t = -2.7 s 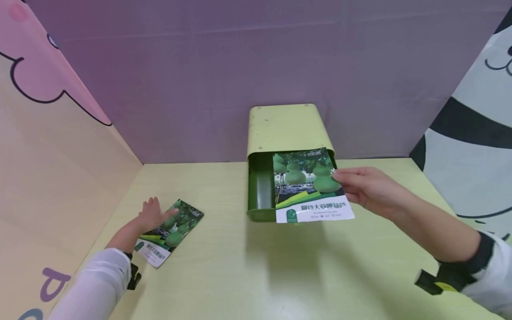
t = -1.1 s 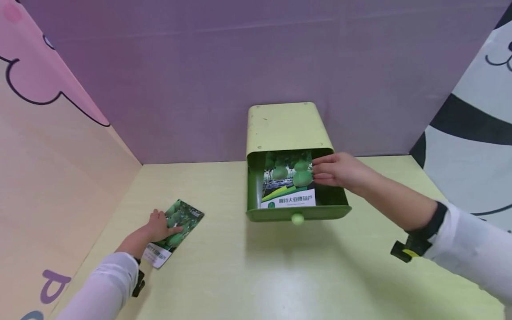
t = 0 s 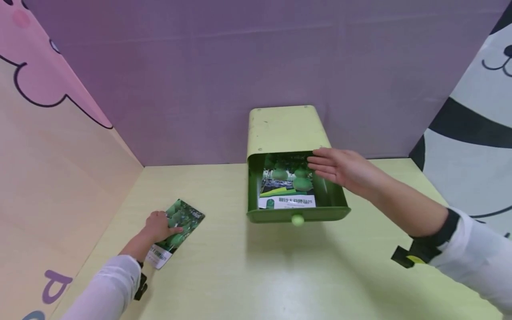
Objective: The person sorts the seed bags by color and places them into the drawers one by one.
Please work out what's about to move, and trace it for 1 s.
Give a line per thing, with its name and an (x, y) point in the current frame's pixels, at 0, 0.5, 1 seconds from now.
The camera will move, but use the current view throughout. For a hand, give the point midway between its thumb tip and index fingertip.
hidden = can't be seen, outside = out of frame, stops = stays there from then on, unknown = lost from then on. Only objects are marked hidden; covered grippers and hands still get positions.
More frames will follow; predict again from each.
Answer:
green gourd seed bag: (172, 233) (167, 223) (160, 186)
left hand: (173, 222) (163, 208) (155, 185)

